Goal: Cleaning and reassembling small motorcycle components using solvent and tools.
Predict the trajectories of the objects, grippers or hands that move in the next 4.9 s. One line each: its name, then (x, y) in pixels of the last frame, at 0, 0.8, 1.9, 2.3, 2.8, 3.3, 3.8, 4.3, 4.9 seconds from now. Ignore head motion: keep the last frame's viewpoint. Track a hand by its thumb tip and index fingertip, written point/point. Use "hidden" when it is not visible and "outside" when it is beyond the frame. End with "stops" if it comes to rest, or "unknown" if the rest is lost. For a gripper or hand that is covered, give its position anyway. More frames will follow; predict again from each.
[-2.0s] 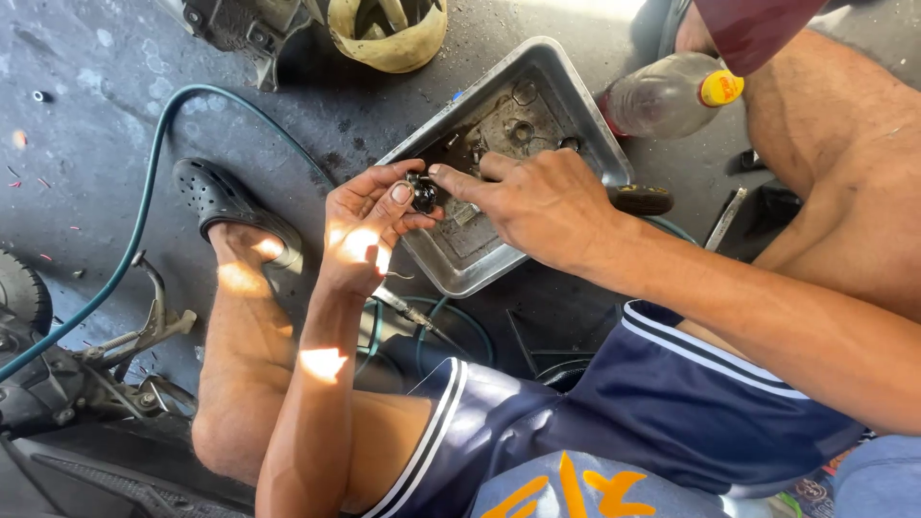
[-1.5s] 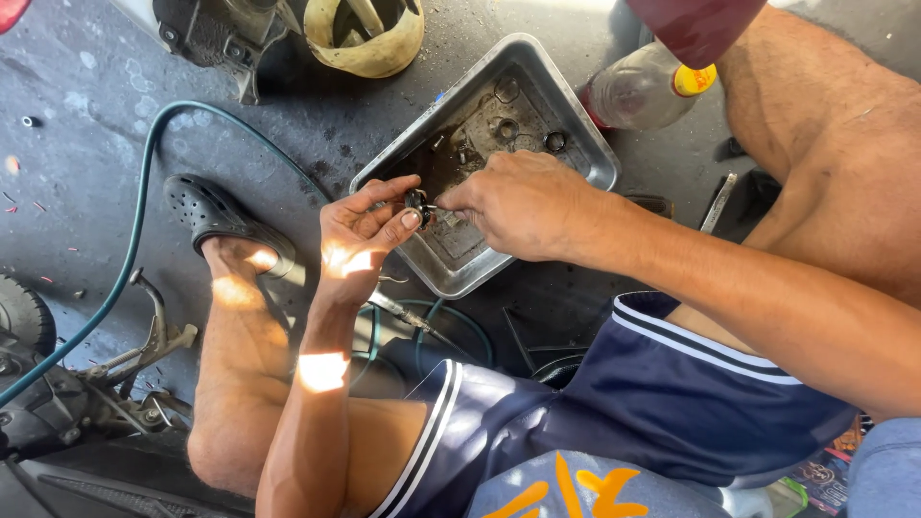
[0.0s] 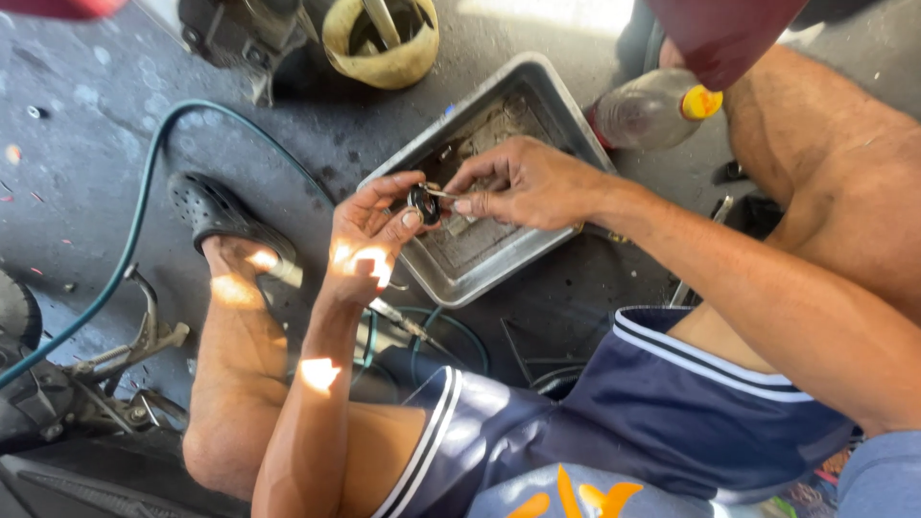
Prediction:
small round black part: (424, 203) (402, 185) (418, 186) (415, 189) (418, 194) (415, 202) (418, 200) (413, 202) (413, 210)
screwdriver with black and yellow handle: (610, 233) (577, 242) (589, 168) (593, 164) (587, 172) (601, 182) (598, 161) (591, 153) (604, 195)
left hand: (416, 214)/(416, 177) (399, 198)/(391, 156) (407, 198)/(402, 156) (410, 199)/(408, 160) (418, 210)/(411, 176) (418, 218)/(411, 178) (418, 223)/(413, 181) (415, 217)/(412, 181) (421, 231)/(417, 182)
right hand: (449, 204)/(442, 209) (460, 207)/(458, 215) (467, 184)/(441, 174) (479, 188)/(434, 170) (466, 199)/(432, 195) (468, 205)/(438, 204) (466, 187)/(436, 185) (470, 195)/(437, 191) (464, 207)/(437, 213)

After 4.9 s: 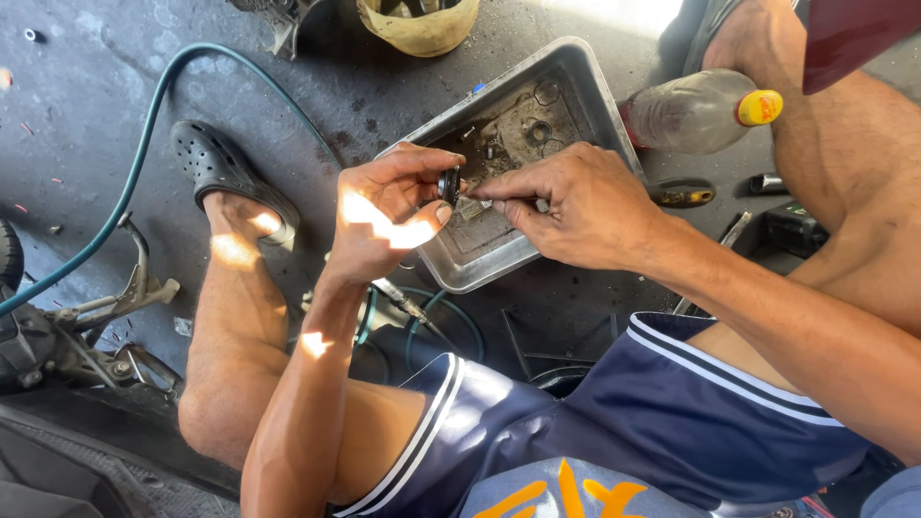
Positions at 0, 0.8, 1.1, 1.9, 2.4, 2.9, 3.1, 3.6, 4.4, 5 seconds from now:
screwdriver with black and yellow handle: (656, 194) (658, 145) (644, 111) (640, 118) (644, 136) (644, 137) (642, 143) (645, 162) (639, 151) (646, 162)
left hand: (455, 210)/(456, 158) (420, 153)/(446, 142) (439, 166)/(465, 155) (437, 160)/(450, 167) (443, 166)/(457, 171) (439, 169)/(447, 178) (438, 162)/(446, 178) (437, 171)/(446, 179) (430, 163)/(436, 182) (439, 182)/(451, 171)
right hand: (505, 190)/(473, 193) (515, 163)/(485, 158) (511, 174)/(475, 158) (495, 174)/(472, 164) (504, 182)/(473, 171) (500, 187)/(473, 181) (498, 183)/(471, 173) (502, 198)/(472, 185) (488, 187)/(465, 183) (495, 205)/(471, 188)

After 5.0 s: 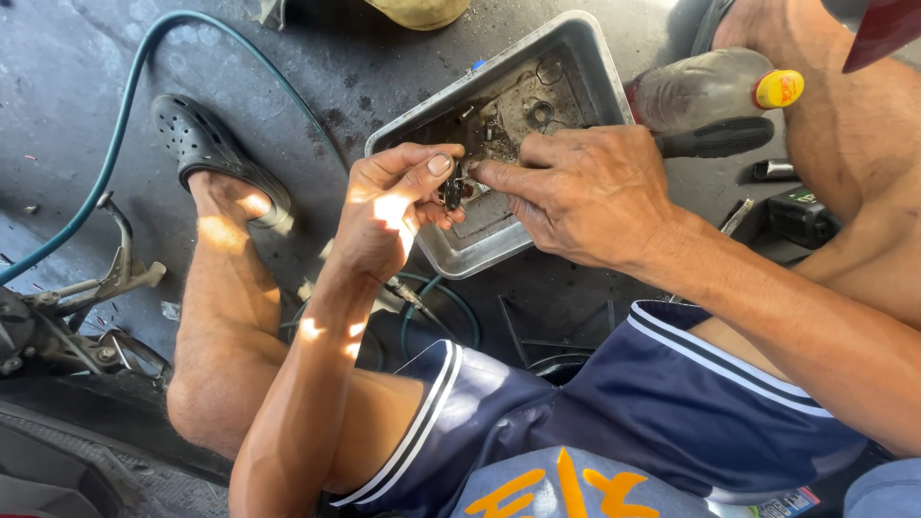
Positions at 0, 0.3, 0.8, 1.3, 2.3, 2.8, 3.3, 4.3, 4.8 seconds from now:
screwdriver with black and yellow handle: (671, 145) (666, 161) (661, 175) (666, 149) (679, 156) (677, 149) (677, 126) (686, 137) (684, 171)
left hand: (447, 164)/(459, 152) (449, 177)/(457, 154) (445, 175)/(445, 143) (450, 170)/(453, 138) (455, 166)/(462, 150) (456, 161)/(463, 150) (432, 143)/(457, 149) (437, 153)/(456, 148) (440, 160)/(452, 145)
right hand: (506, 189)/(481, 171) (512, 198)/(477, 181) (511, 196)/(474, 179) (507, 160)/(478, 154) (520, 194)/(490, 176) (518, 195)/(489, 180) (505, 158)/(477, 149) (514, 171)/(497, 156) (513, 192)/(493, 180)

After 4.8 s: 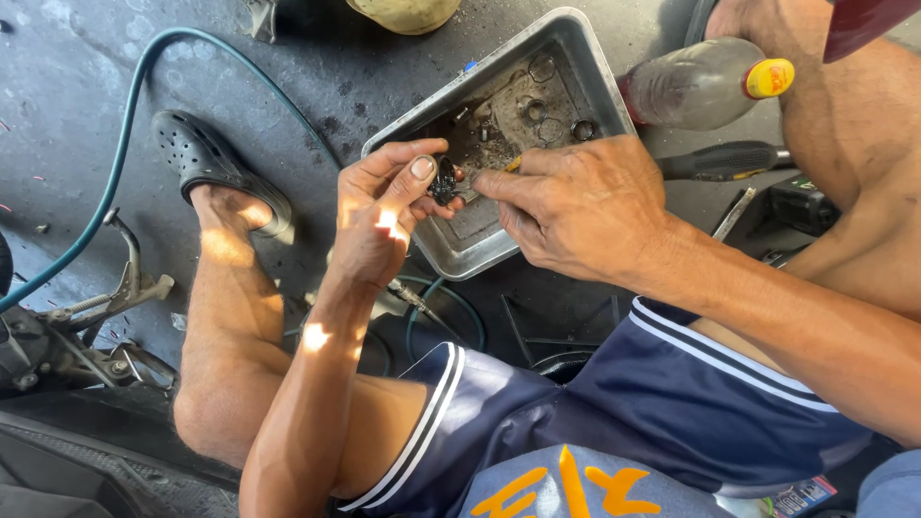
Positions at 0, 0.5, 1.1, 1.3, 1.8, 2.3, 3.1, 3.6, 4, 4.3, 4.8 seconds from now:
small round black part: (443, 181) (458, 183) (439, 177) (437, 176) (436, 177) (439, 171) (337, 180) (354, 183) (441, 175) (485, 203) (475, 207)
screwdriver with black and yellow handle: (671, 168) (687, 158) (655, 176) (654, 171) (653, 138) (661, 105) (501, 323) stops
small paintbrush with yellow handle: (508, 167) (508, 167) (508, 167) (508, 167) (508, 167) (508, 167) (508, 167) (534, 151) (560, 135) (535, 209) (511, 227)
left hand: (430, 166)/(443, 150) (452, 175)/(461, 154) (425, 159)/(448, 144) (421, 160)/(442, 144) (422, 158)/(442, 144) (432, 157)/(443, 142) (345, 201)/(352, 149) (355, 185)/(370, 154) (431, 159)/(459, 166) (485, 181)/(495, 190) (468, 177)/(482, 196)
right hand: (505, 195)/(484, 184) (517, 176)/(495, 153) (489, 188)/(458, 176) (490, 178)/(457, 180) (504, 173)/(467, 175) (521, 141)/(493, 132) (555, 178)/(547, 161) (415, 170)/(414, 159) (555, 135)/(541, 132) (513, 220)/(505, 207) (507, 237)/(486, 227)

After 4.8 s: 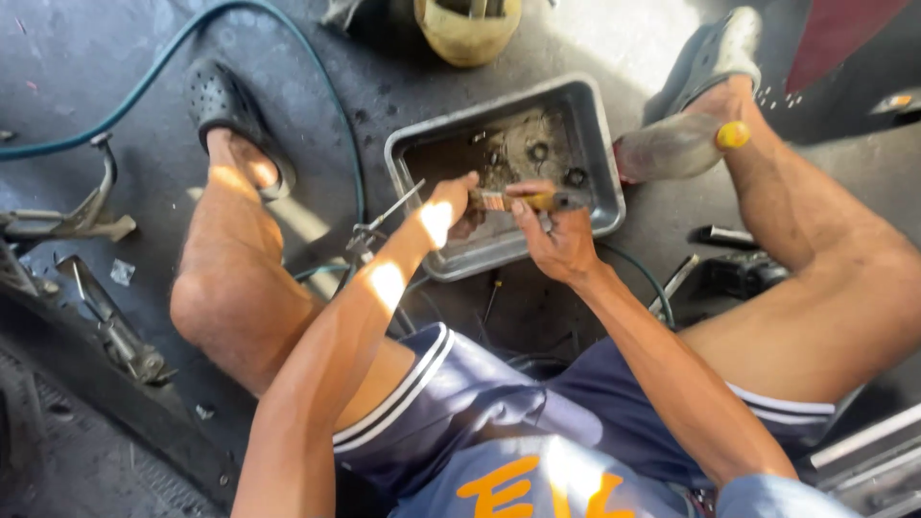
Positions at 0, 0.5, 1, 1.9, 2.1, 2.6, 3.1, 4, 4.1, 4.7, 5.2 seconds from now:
small round black part: (473, 210) (468, 197) (461, 195) (458, 167) (469, 171) (465, 174) (454, 183) (456, 149) (455, 151) (461, 157) (449, 160)
small paintbrush with yellow handle: (524, 201) (519, 195) (509, 185) (526, 161) (522, 154) (501, 168) (509, 161) (508, 152) (517, 149) (495, 166) (529, 204)
left hand: (475, 180)/(481, 203) (468, 166)/(476, 191) (460, 169)/(465, 190) (460, 148)/(451, 161) (473, 146)/(463, 165) (466, 148)/(450, 182) (452, 151)/(458, 167) (449, 127)/(462, 136) (454, 131)/(465, 140) (465, 136)/(463, 146) (455, 135)/(449, 162)
right hand: (521, 205)/(505, 194) (512, 195)/(504, 185) (500, 189)/(500, 177) (526, 159)/(518, 161) (508, 152)/(501, 149) (491, 172)/(490, 163) (509, 166)/(494, 162) (502, 155)/(491, 155) (512, 151)/(500, 148) (486, 178)/(476, 157) (519, 206)/(519, 195)

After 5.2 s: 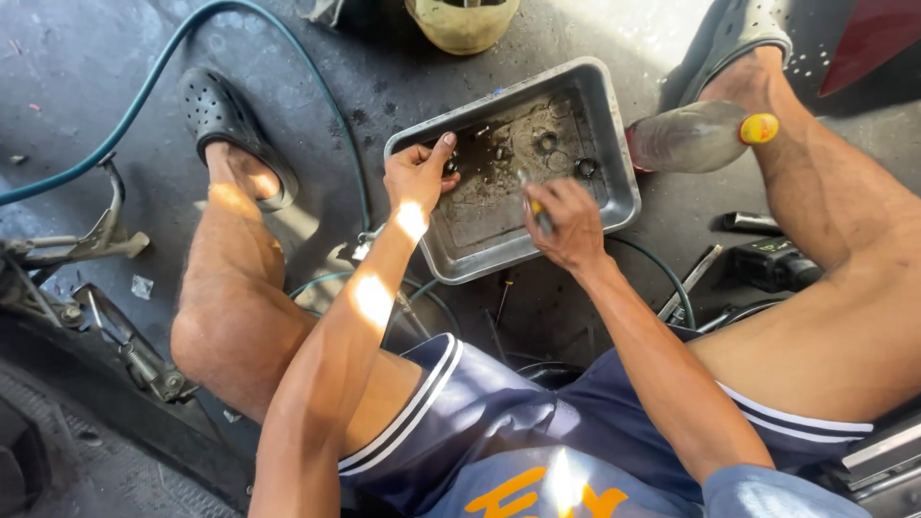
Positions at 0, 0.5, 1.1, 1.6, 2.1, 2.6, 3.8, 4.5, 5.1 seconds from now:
small round black part: (449, 164) (455, 168) (462, 176) (456, 182) (453, 183) (450, 172) (448, 174) (470, 169) (383, 148)
small paintbrush with yellow handle: (535, 206) (531, 229) stops
plastic bottle with yellow cap: (695, 137) (695, 137) (607, 132) (614, 212) (620, 199) (613, 203) (628, 187) (603, 163) (700, 129)
left hand: (454, 138)/(449, 166) (450, 141)/(443, 168) (456, 147)/(459, 158) (452, 163)/(451, 163) (456, 161)/(453, 163) (448, 153)/(454, 154) (453, 156)/(455, 149) (475, 144)/(489, 142) (397, 158)/(404, 127)
right hand: (526, 205)/(525, 194) (628, 192)/(699, 192) (604, 186)/(611, 94) (576, 246)/(560, 165) (582, 222)/(551, 150) (572, 239)/(538, 156) (579, 223)/(561, 137) (586, 212)/(582, 126) (662, 156)/(736, 125)

